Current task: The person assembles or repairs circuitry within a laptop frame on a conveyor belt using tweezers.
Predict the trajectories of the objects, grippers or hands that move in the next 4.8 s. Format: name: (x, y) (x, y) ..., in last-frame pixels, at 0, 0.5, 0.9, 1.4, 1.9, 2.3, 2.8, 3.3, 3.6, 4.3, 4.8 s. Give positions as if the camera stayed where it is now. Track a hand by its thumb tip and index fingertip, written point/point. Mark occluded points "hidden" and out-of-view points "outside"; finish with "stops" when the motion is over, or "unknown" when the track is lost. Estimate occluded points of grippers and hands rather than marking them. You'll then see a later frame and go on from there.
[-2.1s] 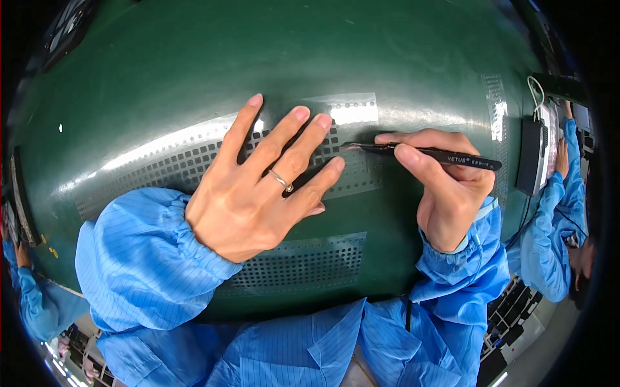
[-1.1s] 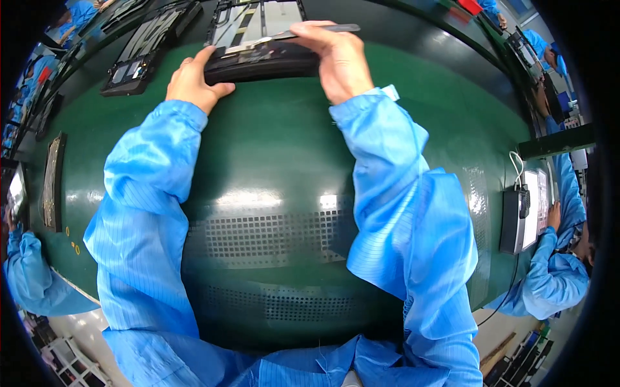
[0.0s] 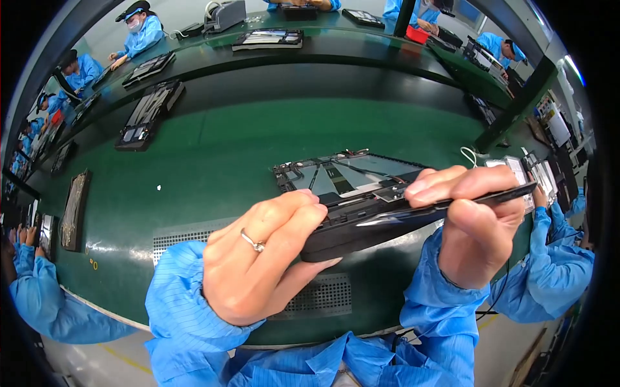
black tweezers: (448, 204) (436, 217) (433, 221) (428, 226) (437, 226) (527, 157) (486, 131) (452, 208) (407, 273) (376, 302) (416, 258)
black laptop frame with circuitry: (360, 201) (343, 216) (338, 212) (328, 221) (333, 215) (425, 190) (402, 155) (370, 216) (363, 223) (365, 230) (378, 228)
left hand: (318, 253)/(317, 208) (318, 261)/(319, 218) (314, 264)/(310, 220) unknown
right hand: (462, 209)/(455, 185) (442, 224)/(440, 200) unknown

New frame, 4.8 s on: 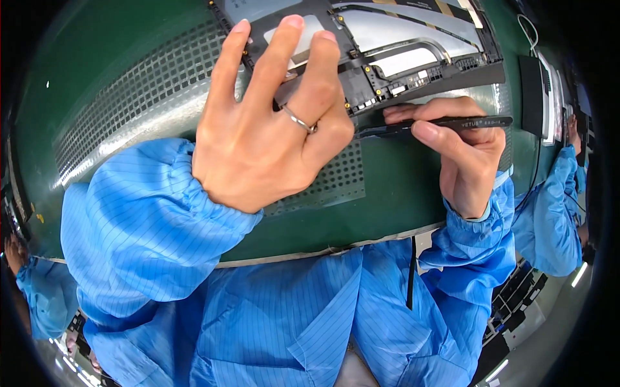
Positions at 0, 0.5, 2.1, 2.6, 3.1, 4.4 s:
black laptop frame with circuitry: (363, 46) (328, 56) hidden hidden hidden hidden
left hand: (283, 113)/(329, 75) (267, 126)/(313, 84) unknown

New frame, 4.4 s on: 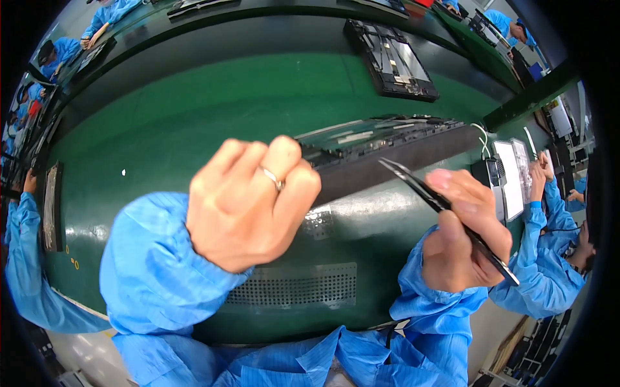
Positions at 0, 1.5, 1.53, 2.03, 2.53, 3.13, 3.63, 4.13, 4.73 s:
black tweezers: (448, 215) (302, 210) (307, 210) (322, 229) (320, 206) (322, 203) (340, 161) (313, 64) (390, 71)
black laptop frame with circuitry: (373, 153) (134, 90) stops
black laptop frame with circuitry: (391, 62) (391, 62) (391, 62) (391, 62) (391, 62) (391, 62) (391, 62) (278, 48) (321, 60)
clear sheet of black square pads: (232, 223) (222, 224) (222, 223) (227, 231) (255, 238) stops
left hand: (283, 191)/(296, 172) (235, 333)/(244, 291) (233, 331)/(243, 288) (242, 249)/(259, 230) (248, 243)/(269, 223) (247, 243)/(270, 223) (250, 264)/(269, 242) (232, 113)/(221, 78) (240, 102)/(244, 63)
right hand: (445, 221)/(460, 201) (292, 218)/(289, 209) (298, 215)/(296, 207) (304, 231)/(306, 224) (307, 208)/(307, 199) (309, 203)/(309, 197) (345, 158)/(338, 149) (309, 61)/(310, 57) (411, 75)/(398, 60)

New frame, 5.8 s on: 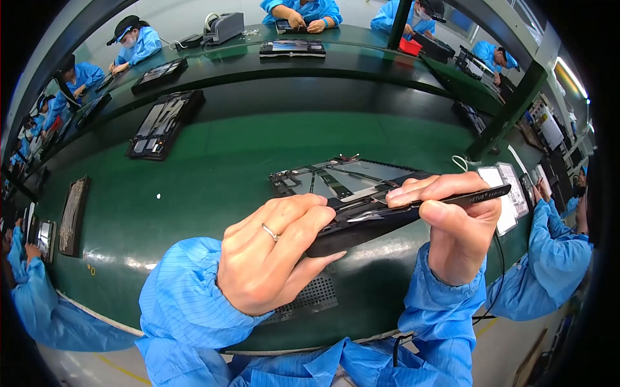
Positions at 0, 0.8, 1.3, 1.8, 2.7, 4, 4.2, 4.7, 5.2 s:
black tweezers: (431, 205) (459, 195) (469, 192) (504, 166) (464, 137) (424, 263) (423, 264) (431, 253) (463, 186)
black laptop frame with circuitry: (354, 198) (395, 189) (412, 187) (444, 175) (403, 193) (399, 220) (400, 221) (397, 213) (420, 188)
left hand: (323, 252)/(325, 211) (363, 242)/(370, 202) (380, 234)/(400, 208) (446, 232)/(464, 175) (365, 220)/(389, 190) (363, 248)/(385, 226) (364, 250)/(386, 226) (364, 250)/(381, 228) (375, 224)/(394, 191)
right hand: (428, 212)/(426, 193) (461, 197)/(456, 183) (473, 195)/(467, 180) (496, 159)/(499, 146) (484, 146)/(474, 138) (413, 273)/(411, 268) (413, 273)/(411, 269) (433, 253)/(429, 253) (472, 189)/(467, 178)

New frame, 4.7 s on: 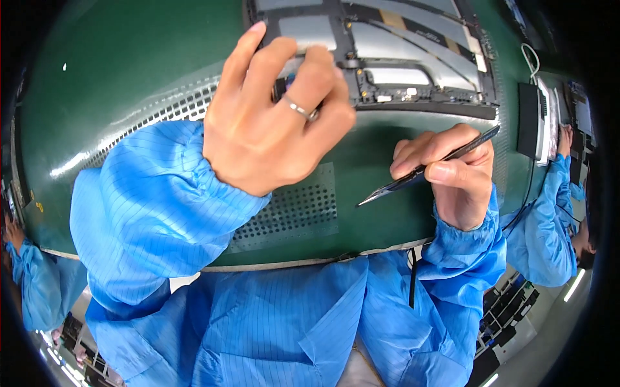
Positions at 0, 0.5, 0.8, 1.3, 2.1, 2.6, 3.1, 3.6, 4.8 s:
black tweezers: (429, 165) (547, 86) (545, 63) (545, 62) (541, 97) (535, 124) (543, 127) (545, 166) (462, 130)
black laptop frame with circuitry: (373, 53) (396, 30) (396, 23) (419, 14) (404, 30) (402, 33) (402, 26) outside hidden
left hand: (299, 110)/(330, 75) (300, 65)/outside (315, 44)/outside unknown
right hand: (433, 169)/(426, 163) (562, 112)/(558, 80) (549, 71)/(540, 47) (552, 71)/(540, 45) unknown

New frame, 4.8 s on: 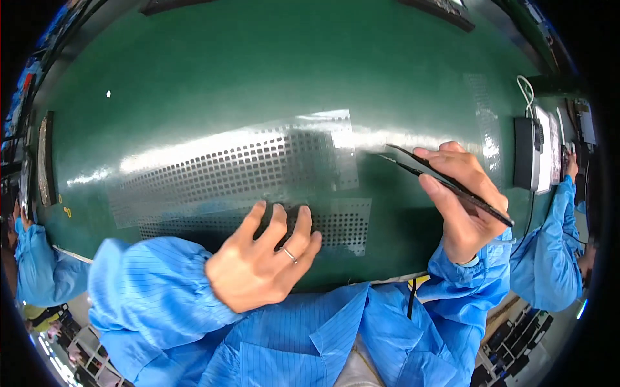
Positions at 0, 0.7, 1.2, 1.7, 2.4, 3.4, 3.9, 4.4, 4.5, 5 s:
black tweezers: (448, 184) (393, 141) (392, 139) (411, 132) (484, 20) hidden hidden (558, 314) (551, 316) (535, 313)
black laptop frame with circuitry: (441, 12) (441, 12) (441, 12) (441, 12) (441, 12) (426, 16) (428, 109) (407, 124) stops
clear sheet of black square pads: (232, 169) (241, 154) (253, 157) stops
left hand: (290, 262)/(315, 232) (291, 183)/(320, 151) (291, 185)/(323, 153) (312, 178)/(344, 147) (291, 101)/(305, 37) outside (406, 211)/(492, 66) (381, 274)/(432, 242) (380, 277)/(431, 253) (370, 277)/(423, 267)
right hand: (428, 186)/(435, 165) (375, 143)/(375, 133) (381, 144)/(378, 131) (400, 131)/(396, 123) (487, 18)/(478, 12) unknown

